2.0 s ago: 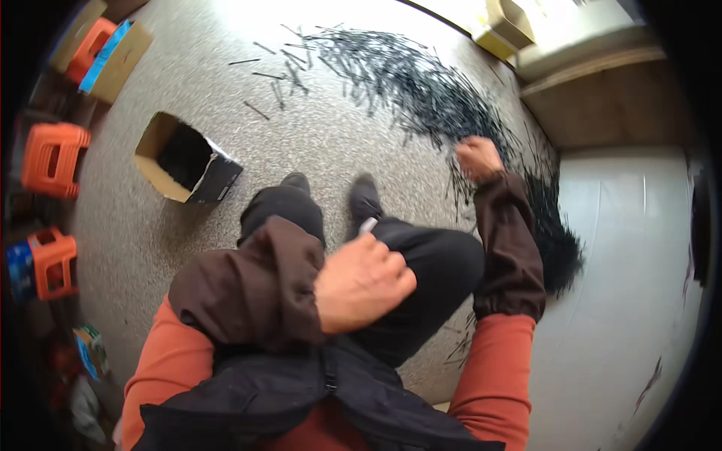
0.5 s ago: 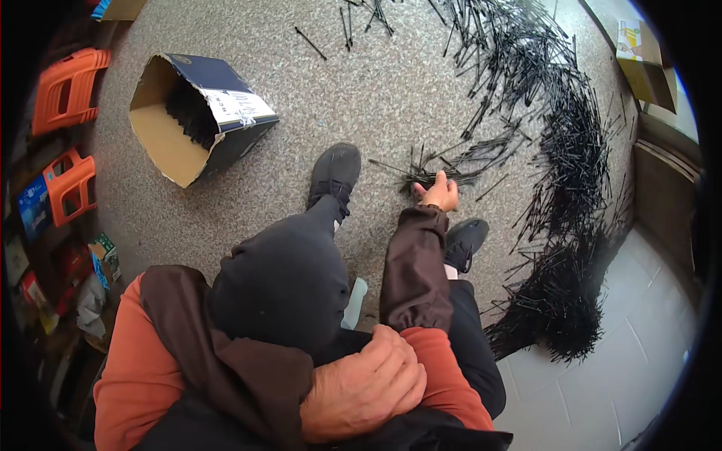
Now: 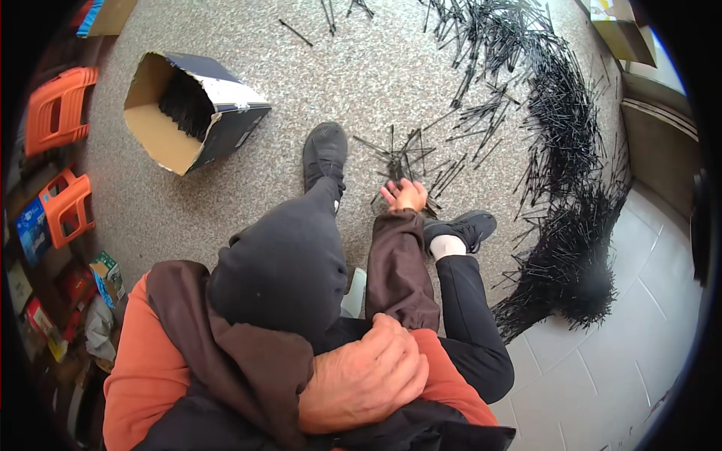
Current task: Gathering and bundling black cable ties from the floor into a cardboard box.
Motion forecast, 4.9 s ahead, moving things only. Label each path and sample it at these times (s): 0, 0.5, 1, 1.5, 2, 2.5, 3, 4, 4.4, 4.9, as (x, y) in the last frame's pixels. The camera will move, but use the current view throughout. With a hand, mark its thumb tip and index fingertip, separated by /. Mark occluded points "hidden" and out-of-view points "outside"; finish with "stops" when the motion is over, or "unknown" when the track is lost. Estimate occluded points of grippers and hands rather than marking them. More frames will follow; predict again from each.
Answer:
bundle of black cable ties: (402, 175) (452, 176) (445, 194) (467, 173) (441, 199) (444, 196) (440, 182) (429, 164) (396, 179) (373, 157)
right hand: (404, 181)/(414, 182) (451, 169)/(451, 164) (448, 196)/(447, 193) (461, 168)/(467, 170) (437, 194)/(437, 198) (445, 198)/(449, 192) (434, 180)/(438, 184) (417, 159)/(422, 166) (390, 169)/(389, 177) (372, 167)/(383, 162)

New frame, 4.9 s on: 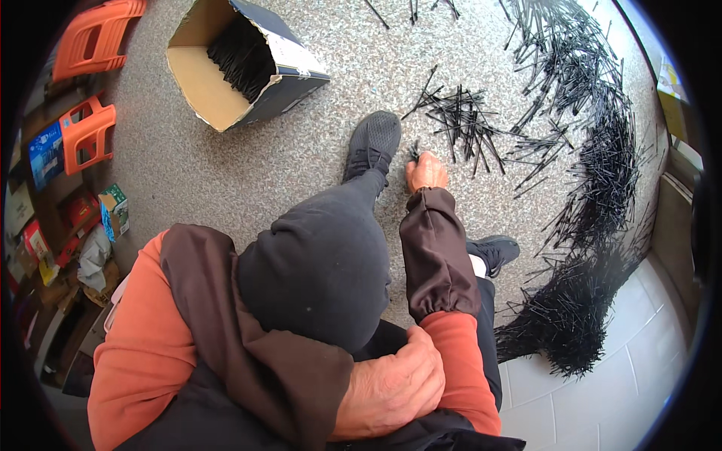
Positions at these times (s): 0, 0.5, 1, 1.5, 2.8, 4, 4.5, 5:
bundle of black cable ties: (416, 156) (449, 126) (456, 194) (484, 215) (478, 216) (453, 193) (484, 215) (481, 218)
left hand: (416, 397)/(445, 362) (408, 397)/(433, 365) (413, 398)/(444, 364) (408, 401)/(441, 374) (409, 402)/(442, 377) (421, 403)/(454, 373) stops
right hand: (413, 165)/(425, 163) (444, 133)/(461, 119) (448, 188)/(448, 194) (471, 208)/(471, 213) (474, 205)/(471, 215) (445, 188)/(454, 193) (477, 208)/(477, 216) (471, 212)/(474, 215)

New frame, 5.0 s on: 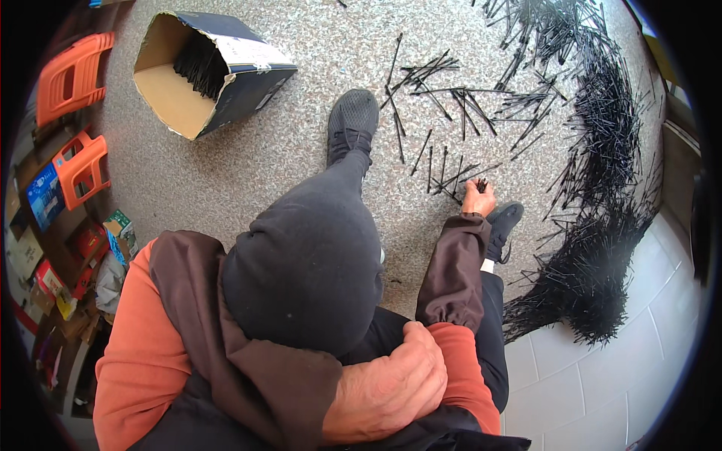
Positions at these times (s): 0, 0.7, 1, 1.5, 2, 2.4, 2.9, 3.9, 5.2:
bundle of black cable ties: (482, 186) (473, 182) (475, 175) (462, 177) (480, 179) (484, 197) (474, 202) (477, 152) (441, 182)
right hand: (470, 182)/(474, 184) (469, 186)/(477, 179) (466, 171)/(474, 171) (457, 171)/(457, 173) (468, 168)/(468, 176) (478, 184)/(474, 192) (462, 194)/(468, 198) (466, 148)/(476, 158) (429, 183)/(432, 175)

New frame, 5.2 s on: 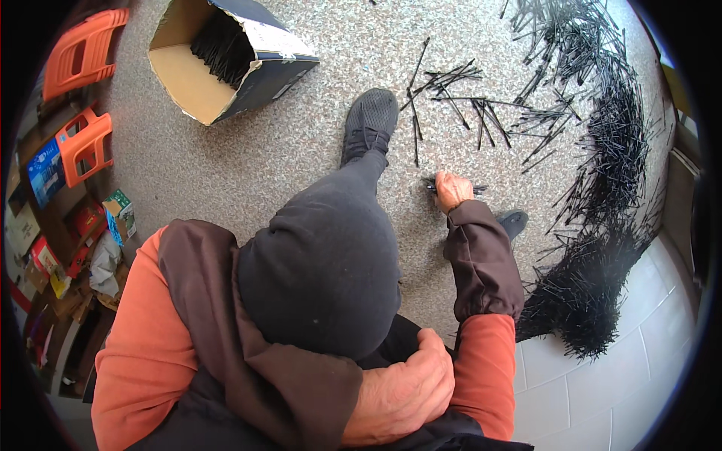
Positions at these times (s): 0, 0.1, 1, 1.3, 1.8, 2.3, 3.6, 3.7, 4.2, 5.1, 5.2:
bundle of black cable ties: (451, 188) (448, 184) (470, 144) (491, 164) (468, 117) (459, 175) (428, 172) (429, 173) (444, 178) (473, 126) (465, 104)
left hand: (428, 398)/(455, 367) (428, 396)/(455, 363) (408, 397)/(447, 356) (414, 398)/(452, 358) (423, 391)/(455, 352) (420, 396)/(455, 355) (420, 397)/(453, 356) (420, 397)/(452, 357) (426, 397)/(450, 357) (419, 393)/(448, 354) (420, 392)/(447, 355)
right hand: (440, 188)/(443, 180) (439, 184)/(445, 177) (455, 142)/(461, 142) (478, 157)/(481, 158) (462, 123)/(471, 117) (468, 153)/(465, 156) (426, 170)/(427, 151) (425, 171)/(416, 150) (438, 176)/(440, 171) (464, 131)/(474, 125) (465, 111)/(471, 83)

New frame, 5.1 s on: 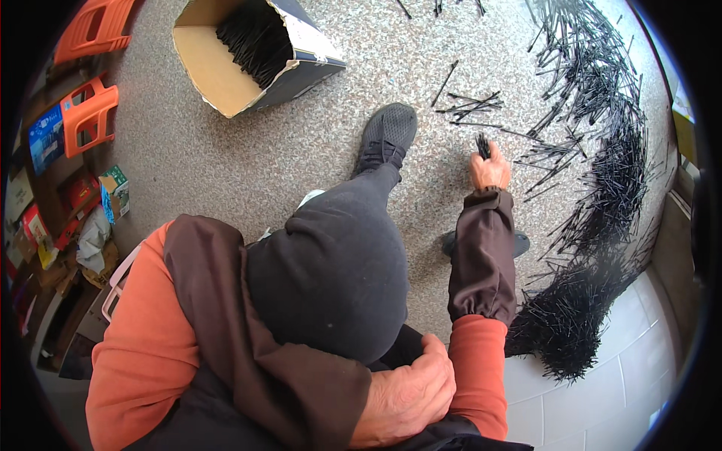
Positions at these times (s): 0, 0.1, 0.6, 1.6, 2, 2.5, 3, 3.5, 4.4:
bundle of black cable ties: (484, 150) (479, 128) (468, 150) (453, 202) (492, 186) (475, 170) (438, 168) (528, 157) (515, 158)
right hand: (475, 155)/(484, 149) (479, 135)/(489, 109) (464, 157)/(472, 162) (451, 208)/(457, 203) (477, 176)/(479, 183) (468, 174)/(480, 178) (431, 175)/(444, 176) (514, 154)/(523, 163) (515, 166)/(522, 164)

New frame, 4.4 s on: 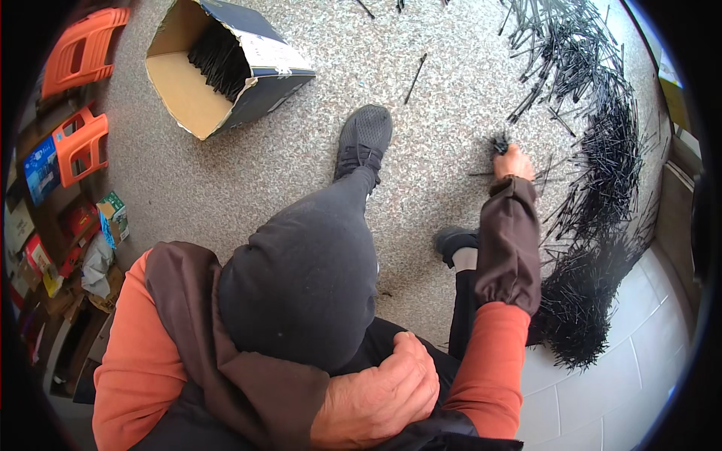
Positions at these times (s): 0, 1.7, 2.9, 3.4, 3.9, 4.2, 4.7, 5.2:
bundle of black cable ties: (501, 147) (451, 151) (439, 167) (421, 164) (476, 181) (483, 186) (414, 187) (416, 75)
left hand: (413, 398)/(441, 370) (410, 404)/(436, 372) (409, 407)/(435, 374) (412, 405)/(436, 375) (408, 405)/(436, 376) (410, 409)/(437, 382) (392, 415)/(421, 388) (384, 378)/(415, 358)
right hand: (502, 155)/(509, 152) (439, 147)/(455, 161) (433, 171)/(427, 156) (409, 165)/(410, 163) (463, 184)/(474, 180) (475, 195)/(485, 192) (417, 193)/(423, 187) (416, 89)/(428, 87)

